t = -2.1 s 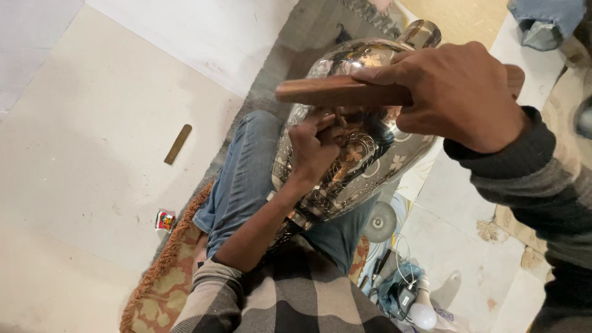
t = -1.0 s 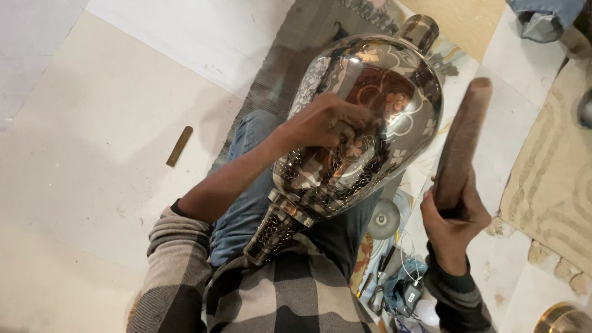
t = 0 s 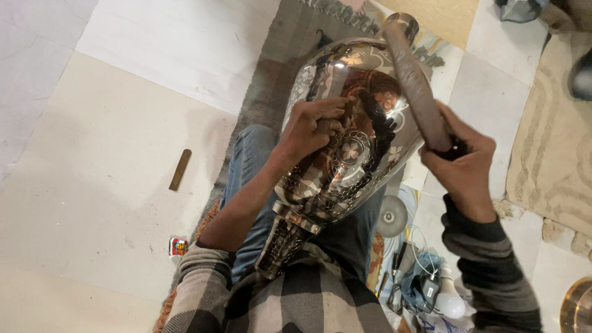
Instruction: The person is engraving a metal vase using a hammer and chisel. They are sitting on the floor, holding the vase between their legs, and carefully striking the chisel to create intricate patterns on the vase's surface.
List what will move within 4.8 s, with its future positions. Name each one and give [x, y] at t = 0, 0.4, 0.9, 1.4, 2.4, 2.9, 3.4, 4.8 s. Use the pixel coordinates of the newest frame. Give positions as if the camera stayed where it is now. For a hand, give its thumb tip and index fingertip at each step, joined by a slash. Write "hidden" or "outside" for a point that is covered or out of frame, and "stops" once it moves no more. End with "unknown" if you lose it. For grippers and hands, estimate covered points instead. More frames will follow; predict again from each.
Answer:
wooden mallet stick: [421, 100] [390, 88] [378, 70] [384, 102] [403, 106] [414, 129] [412, 78] [438, 153]
small metal chisel: [348, 111] [338, 119] [334, 124] [333, 135] [356, 126] [350, 121] [354, 120] [366, 107]
left hand: [327, 130]/[346, 100] [324, 140]/[337, 104] [331, 142]/[334, 113] [330, 139]/[330, 122] [341, 149]/[357, 124] [337, 139]/[347, 117] [335, 140]/[352, 109] [346, 110]/[370, 103]
right hand: [424, 146]/[435, 96] [421, 129]/[398, 68] [425, 122]/[384, 69] [390, 121]/[350, 77] [442, 137]/[410, 79] [439, 165]/[430, 120] [430, 121]/[419, 64] [406, 184]/[427, 159]

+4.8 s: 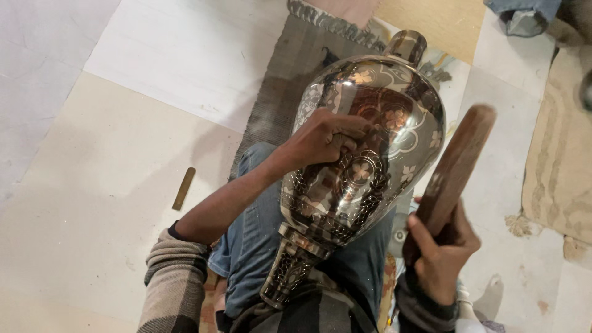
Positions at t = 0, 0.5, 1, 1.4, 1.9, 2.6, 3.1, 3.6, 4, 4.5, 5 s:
wooden mallet stick: [449, 183] [429, 173] [430, 174] [430, 117] [420, 104] [420, 141] [428, 180] [431, 198] [411, 142] [409, 105] [407, 123]
small metal chisel: [366, 131] [368, 146] [361, 142] [351, 122] [345, 122] [356, 135] [356, 136] [351, 137] [345, 133] [341, 127] [347, 134]
left hand: [345, 135]/[371, 128] [340, 142]/[366, 142] [335, 144]/[363, 138] [329, 133]/[351, 112] [337, 133]/[347, 108] [338, 139]/[360, 120] [328, 143]/[358, 136] [327, 138]/[357, 133] [325, 146]/[347, 119] [331, 139]/[344, 110] [335, 141]/[349, 115]
right hand: [413, 218]/[436, 190] [416, 204]/[445, 171] [419, 209]/[436, 173] [424, 167]/[428, 115] [413, 156]/[429, 102] [450, 174]/[457, 120] [438, 213]/[450, 175] [417, 226]/[446, 196] [444, 176]/[442, 115] [425, 154]/[426, 94] [448, 160]/[420, 102]

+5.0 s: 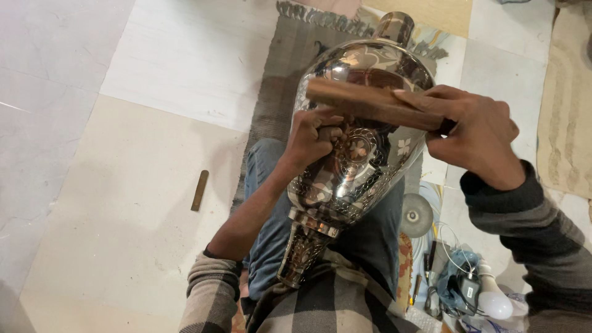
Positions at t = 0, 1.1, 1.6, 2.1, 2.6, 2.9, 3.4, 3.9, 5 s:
shiny engraved metal vase: [356, 142] [356, 142] [356, 142] [356, 142] [363, 138] [371, 144] [367, 149] [362, 151] [362, 151]
wooden mallet stick: [393, 107] [406, 166] [384, 88] [391, 86] [420, 232] [460, 196] [454, 175] [422, 225] [428, 118]
small metal chisel: [345, 125] [334, 113] [329, 118] [312, 117] [299, 101] [307, 101] [306, 123] [379, 133] [389, 139]
left hand: [334, 132]/[344, 107] [328, 120]/[340, 107] [321, 130]/[333, 111] [318, 131]/[316, 111] [307, 107]/[304, 93] [314, 109]/[310, 95] [312, 128]/[307, 117] [386, 144]/[382, 123] [381, 143]/[391, 130]
right hand: [433, 135]/[401, 88] [403, 199]/[416, 162] [419, 122]/[397, 73] [418, 98]/[384, 62] [401, 245]/[405, 239] [429, 210]/[433, 193] [425, 191]/[426, 187] [405, 242]/[408, 235] [457, 150]/[453, 110]

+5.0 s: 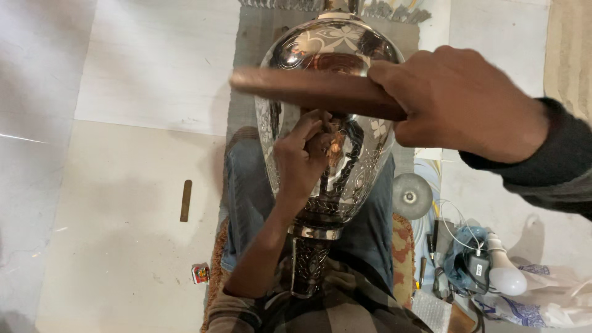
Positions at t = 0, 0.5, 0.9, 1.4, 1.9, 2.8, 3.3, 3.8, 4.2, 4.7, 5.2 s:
wooden mallet stick: [347, 94] [432, 102] [453, 179] [432, 195] [397, 114] [351, 102] [337, 69] [356, 99] [371, 70] [376, 107] [382, 125]
small metal chisel: [327, 125] [356, 125] [365, 142] [363, 148] [343, 125] [323, 133] [331, 131] [337, 134] [342, 138] [347, 138] [353, 142]
left hand: [318, 130]/[326, 113] [333, 134]/[362, 119] [345, 142]/[373, 137] [344, 144]/[379, 146] [329, 137]/[346, 114] [310, 142]/[316, 119] [322, 142]/[328, 120] [334, 153]/[337, 126] [334, 158]/[342, 126] [339, 165]/[352, 133] [337, 162]/[350, 136]
right hand: [389, 130]/[374, 79] [413, 170]/[427, 150] [401, 211]/[412, 200] [382, 223]/[393, 220] [428, 165]/[435, 148] [410, 122]/[393, 87] [398, 131]/[389, 100] [410, 144]/[405, 112] [416, 144]/[408, 116] [423, 150]/[422, 126] [424, 165]/[421, 143]

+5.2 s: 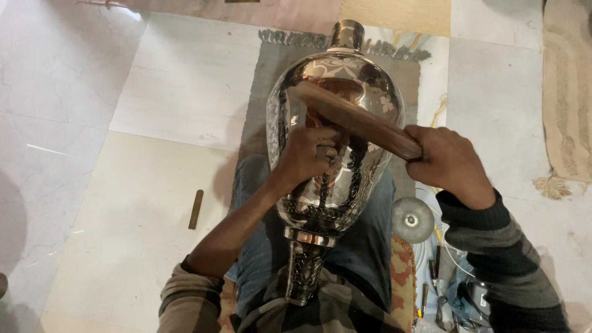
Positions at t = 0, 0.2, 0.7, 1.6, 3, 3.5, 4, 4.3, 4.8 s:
wooden mallet stick: [365, 124] [391, 128] [401, 186] [423, 131] [412, 162] [386, 130] [360, 94] [344, 105] [305, 97]
small metal chisel: [340, 141] [347, 143] [355, 156] [345, 140] [344, 144] [340, 142] [325, 135] [319, 133] [307, 139]
left hand: [326, 158]/[338, 135] [329, 157]/[348, 139] [337, 159]/[360, 154] [328, 158]/[348, 130] [325, 148]/[351, 137] [321, 158]/[341, 133] [319, 152]/[322, 123] [320, 154]/[323, 129] [309, 154]/[304, 130]
right hand: [403, 160]/[401, 142] [403, 178]/[405, 161] [391, 216]/[403, 207] [417, 175]/[422, 165] [407, 207]/[418, 166] [406, 170]/[406, 124] [407, 149]/[372, 96] [390, 132]/[348, 80] [364, 126]/[315, 90]

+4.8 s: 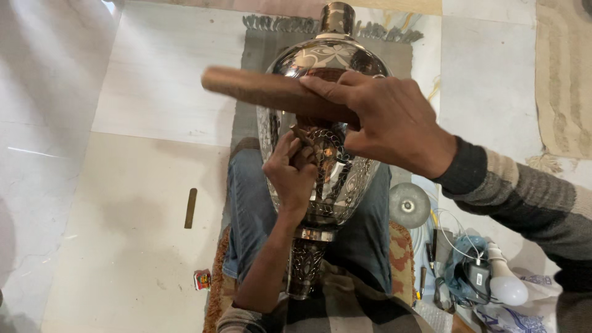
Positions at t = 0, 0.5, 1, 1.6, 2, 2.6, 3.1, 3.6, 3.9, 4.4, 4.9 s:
wooden mallet stick: [301, 98] [326, 119] [325, 115] [333, 103] [331, 97] [331, 95] [325, 105] [334, 83] [399, 81] [391, 138] [379, 180]
small metal chisel: [303, 138] [309, 145] [304, 142] [303, 124] [312, 123] [320, 124] [319, 134] [327, 121] [342, 124] [347, 131] [335, 119]
left hand: [306, 152]/[300, 128] [304, 154]/[304, 131] [302, 153]/[307, 136] [311, 138]/[306, 120] [309, 133]/[308, 115] [314, 134]/[317, 113] [307, 140]/[308, 113] [323, 132]/[329, 116] [330, 141]/[340, 122] [337, 145]/[353, 131] [329, 134]/[341, 105]
right hand: [362, 125]/[310, 91] [375, 126]/[320, 94] [369, 124]/[317, 91] [377, 138]/[344, 86] [378, 128]/[347, 82] [386, 116]/[337, 68] [376, 111]/[320, 77] [388, 121]/[355, 65] [416, 134]/[412, 82] [414, 175]/[420, 128] [369, 216]/[386, 181]

